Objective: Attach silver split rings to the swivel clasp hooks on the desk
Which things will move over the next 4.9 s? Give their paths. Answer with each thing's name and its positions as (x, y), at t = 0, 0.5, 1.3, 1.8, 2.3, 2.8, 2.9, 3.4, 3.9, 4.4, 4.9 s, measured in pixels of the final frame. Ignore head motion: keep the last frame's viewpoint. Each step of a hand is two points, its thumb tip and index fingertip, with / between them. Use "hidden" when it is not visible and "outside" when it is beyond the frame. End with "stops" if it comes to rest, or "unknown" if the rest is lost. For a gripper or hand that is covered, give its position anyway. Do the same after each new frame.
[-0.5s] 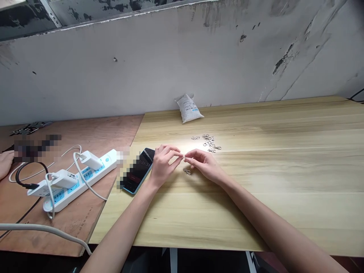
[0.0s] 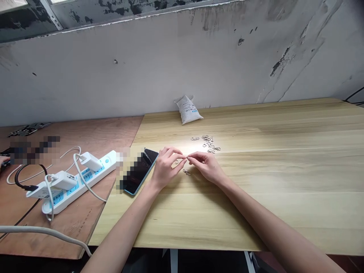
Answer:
silver swivel clasp hook: (195, 139) (195, 139) (195, 139) (195, 139) (195, 139) (192, 139) (190, 139) (187, 156) (186, 157) (185, 159) (184, 163)
small silver split ring: (187, 158) (185, 155) (185, 159) (182, 158) (181, 157) (177, 161) (178, 160) (186, 158) (185, 158) (184, 158) (184, 163)
left hand: (185, 160)/(186, 159) (186, 158)/(186, 159) (182, 159)/(185, 161) (181, 158)/(181, 160) (179, 157)/(180, 159) (174, 161)/(174, 163) (174, 161)/(174, 162) (185, 159)/(186, 159) (183, 159)/(185, 161) (182, 157)/(183, 159) (183, 164)/(185, 166)
right hand: (188, 158)/(186, 160) (189, 158)/(184, 157) (193, 160)/(186, 149) (186, 162)/(185, 155) (187, 167)/(188, 172) (194, 140)/(194, 143) (192, 140)/(193, 144) (190, 157)/(189, 158) (189, 157)/(187, 159) (186, 160)/(185, 164) (190, 164)/(186, 166)

